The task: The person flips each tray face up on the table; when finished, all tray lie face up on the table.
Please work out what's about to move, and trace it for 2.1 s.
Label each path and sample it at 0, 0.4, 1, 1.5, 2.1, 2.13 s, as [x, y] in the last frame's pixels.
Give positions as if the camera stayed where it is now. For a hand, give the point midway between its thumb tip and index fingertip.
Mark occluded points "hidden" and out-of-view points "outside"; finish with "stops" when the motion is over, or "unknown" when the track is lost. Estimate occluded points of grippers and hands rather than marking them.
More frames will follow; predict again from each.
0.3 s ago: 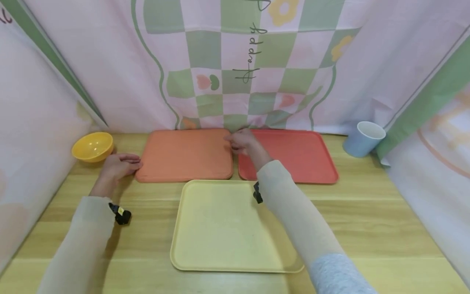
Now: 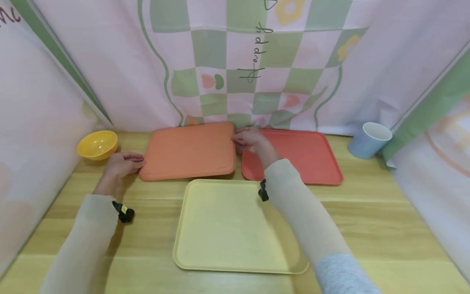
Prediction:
orange plastic tray: [190, 151] [190, 146] [187, 140] [187, 139] [183, 130] [183, 130]
left hand: [154, 159] [155, 158] [174, 140] [200, 126] [221, 122] [221, 122]
right hand: [241, 136] [241, 124] [231, 112] [229, 108] [225, 103] [225, 103]

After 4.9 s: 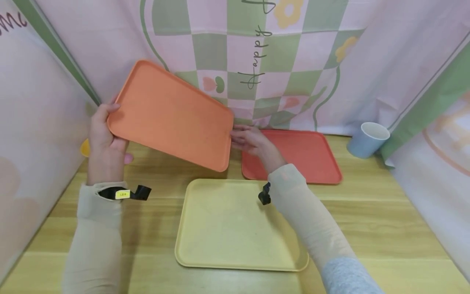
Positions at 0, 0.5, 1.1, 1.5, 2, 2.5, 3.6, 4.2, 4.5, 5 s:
orange plastic tray: [175, 117] [180, 121] [184, 131] [188, 137] [190, 143] [191, 145] [191, 150] stops
right hand: [240, 129] [246, 127] [248, 126] [249, 128] [249, 132] [247, 136] [246, 142] stops

